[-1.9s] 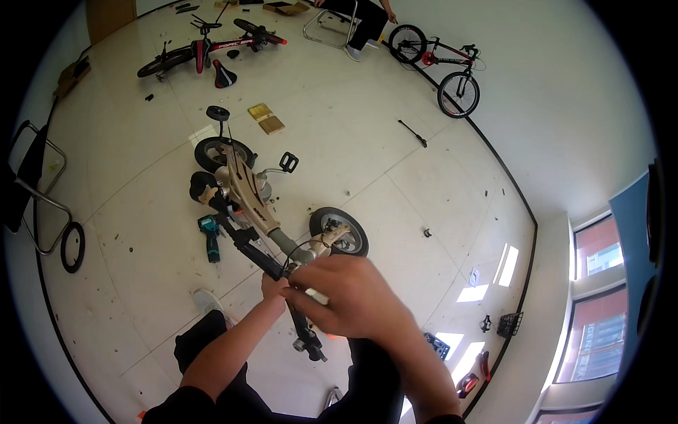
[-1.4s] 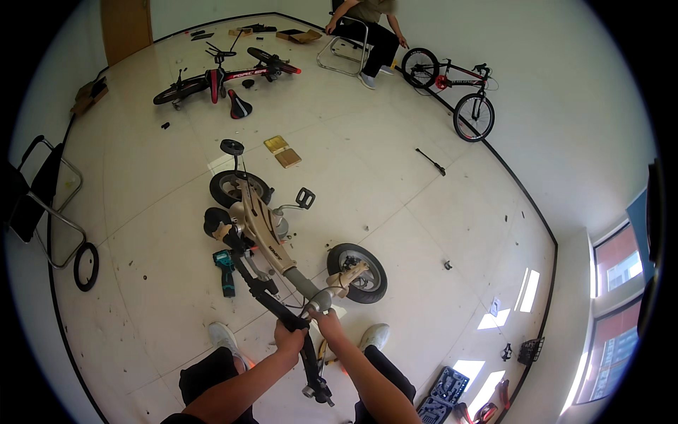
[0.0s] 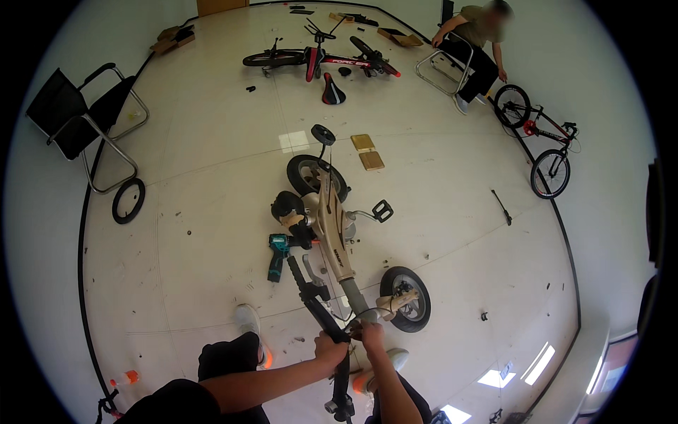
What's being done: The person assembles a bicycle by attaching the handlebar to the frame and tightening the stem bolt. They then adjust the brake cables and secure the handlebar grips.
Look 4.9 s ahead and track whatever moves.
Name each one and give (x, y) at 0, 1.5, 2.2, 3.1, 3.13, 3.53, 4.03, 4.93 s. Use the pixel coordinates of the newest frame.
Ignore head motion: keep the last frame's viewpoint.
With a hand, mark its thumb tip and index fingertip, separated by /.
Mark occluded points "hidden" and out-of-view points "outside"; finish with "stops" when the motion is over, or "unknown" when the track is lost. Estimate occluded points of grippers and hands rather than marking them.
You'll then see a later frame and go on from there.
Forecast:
black handlebar with stem: (340, 338) (340, 343) (340, 339) (337, 336) (336, 337) (338, 334) (343, 337) (355, 336)
beige children's bicycle: (336, 246) (336, 246) (336, 246) (353, 263) (352, 263) (348, 261) (343, 262) (319, 233)
left hand: (344, 344)/(332, 338) (348, 344)/(330, 338) (345, 338)/(333, 331) (343, 331)/(328, 327) (343, 331)/(328, 327) (347, 325)/(331, 323) (351, 332)/(335, 331) (365, 335)/(344, 333)
right hand: (363, 321)/(357, 327) (358, 334)/(359, 336) (374, 316)/(361, 316) (355, 303)/(348, 313) (355, 303)/(348, 313) (360, 303)/(354, 309) (374, 322)/(378, 318) (373, 334)/(376, 331)

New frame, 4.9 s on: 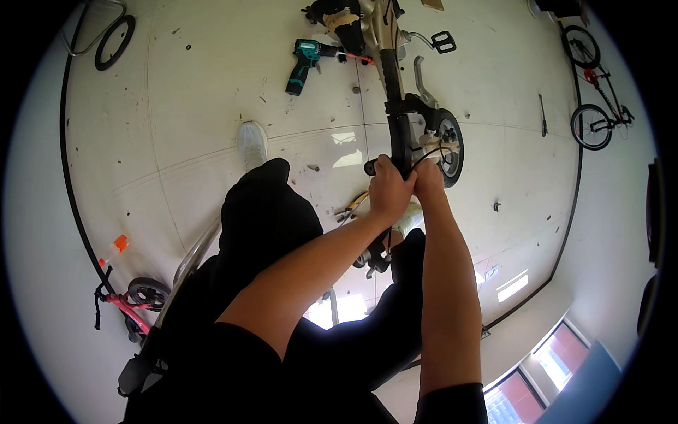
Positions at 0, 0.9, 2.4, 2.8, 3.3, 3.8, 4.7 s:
black handlebar with stem: (403, 172) (392, 167) (372, 159) (381, 160) (382, 158) (382, 156) (390, 155)
beige children's bicycle: (387, 32) (384, 58) (389, 58) stops
left hand: (415, 174)/(389, 165) (404, 172)/(382, 156) (391, 157)/(377, 162) (397, 157)/(384, 161) (396, 156)/(382, 151) (395, 147)/(382, 144) (405, 146)/(386, 142)
right hand: (411, 176)/(415, 174) (395, 171)/(401, 167) (386, 151)/(379, 147) (404, 157)/(401, 156) (420, 159)/(409, 157) (412, 143)/(410, 155) (409, 184)/(386, 179)

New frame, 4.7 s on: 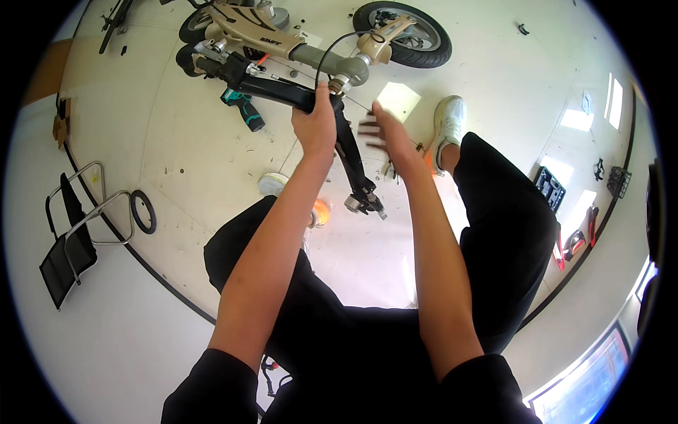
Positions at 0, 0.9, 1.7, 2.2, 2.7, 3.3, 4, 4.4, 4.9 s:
black handlebar with stem: (328, 102) (322, 100) (329, 105) (331, 107) (332, 105) (327, 106) (305, 101) stops
beige children's bicycle: (265, 36) (277, 31) (276, 32) (277, 31) (282, 30) (293, 28) (292, 28) (283, 26) (281, 28)
long screwdriver: (397, 153) (397, 153) (397, 153) (397, 153) (397, 153) (398, 157) (372, 95) (347, 92) (343, 69)
left hand: (322, 84)/(319, 96) (294, 81)/(294, 71) (283, 90)/(283, 82) (311, 92)/(298, 76) (342, 110)/(335, 112) (333, 95)/(335, 111) (294, 83)/(313, 97) stops
right hand: (376, 103)/(366, 117) (349, 157)/(353, 187) (339, 181)/(347, 185) (332, 156)/(337, 164) (328, 153)/(333, 159) (389, 181)/(399, 179) (376, 119)/(369, 114) (359, 104)/(359, 116) (364, 89)/(358, 99)

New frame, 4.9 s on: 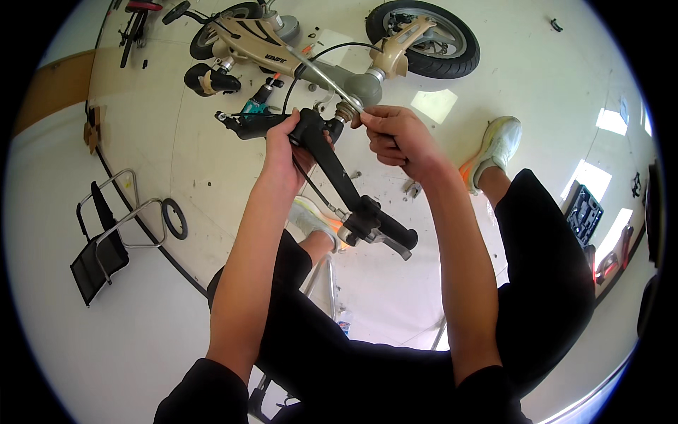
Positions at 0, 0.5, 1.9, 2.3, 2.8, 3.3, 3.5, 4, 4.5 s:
black handlebar with stem: (308, 127) (312, 125) (329, 125) (334, 125) (339, 127) (336, 121) (339, 119) (343, 122) (326, 159)
beige children's bicycle: (270, 52) (272, 54) (256, 54) (256, 57) (259, 56) (248, 60) (249, 62) (252, 67) (240, 76)
long screwdriver: (341, 93) (443, 168) (414, 155) (414, 155) hidden hidden hidden hidden hidden
left hand: (294, 109)/(315, 122) (300, 110)/(320, 123) (314, 109)/(319, 126) (320, 109)/(325, 123) (326, 113)/(327, 124) (329, 108)/(329, 126) (331, 107)/(330, 123) (334, 110)/(334, 119) (322, 151)/(325, 156)
right hand: (367, 116)/(361, 129) (442, 183)/(445, 186) (337, 74)/(344, 87) (341, 71)/(348, 87) (366, 80)/(351, 90) (348, 79)/(348, 85) (343, 84)/(351, 85) (351, 89)/(359, 91) (343, 130)/(337, 128)

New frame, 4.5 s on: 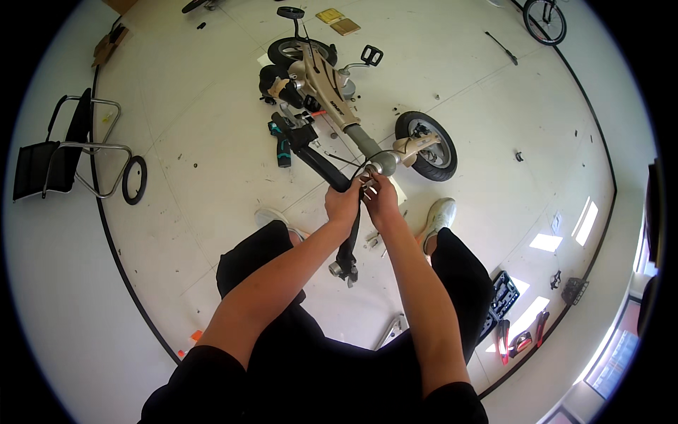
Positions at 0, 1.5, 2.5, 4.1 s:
black handlebar with stem: (353, 189) (362, 191) (343, 194) (326, 193)
beige children's bicycle: (333, 103) (352, 101) (356, 103) (368, 110)
left hand: (356, 182)/(351, 187) (372, 187)/(366, 186) (350, 184)/(345, 190) (335, 202)/(328, 192)
right hand: (376, 175)/(371, 173) (401, 177)/(400, 174) (400, 182)/(391, 184) (436, 190)/(438, 184)

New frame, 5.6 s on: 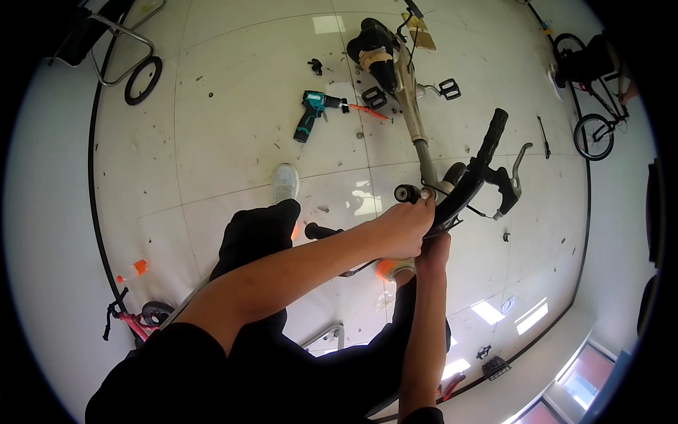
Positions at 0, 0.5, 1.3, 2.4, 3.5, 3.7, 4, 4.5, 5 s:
black handlebar with stem: (426, 229) (386, 233) (377, 234) (391, 221) (389, 209) (393, 211) stops
beige children's bicycle: (409, 106) (408, 125) (423, 134) (436, 153) (424, 154) stops
left hand: (416, 239)/(422, 212) (389, 239)/(391, 212) (393, 241)/(394, 230) (407, 209)/(400, 221) (399, 196)/(380, 195) (404, 197)/(394, 208) (408, 197)/(400, 208) (400, 199)/(393, 210) (402, 200)/(394, 209)
right hand: (435, 221)/(430, 207) (404, 225)/(405, 218) (406, 229)/(399, 224) (425, 216)/(418, 220) (425, 205)/(413, 204) (427, 212)/(414, 206) (435, 217)/(425, 217) (426, 187)/(422, 202) (429, 208)/(417, 201)

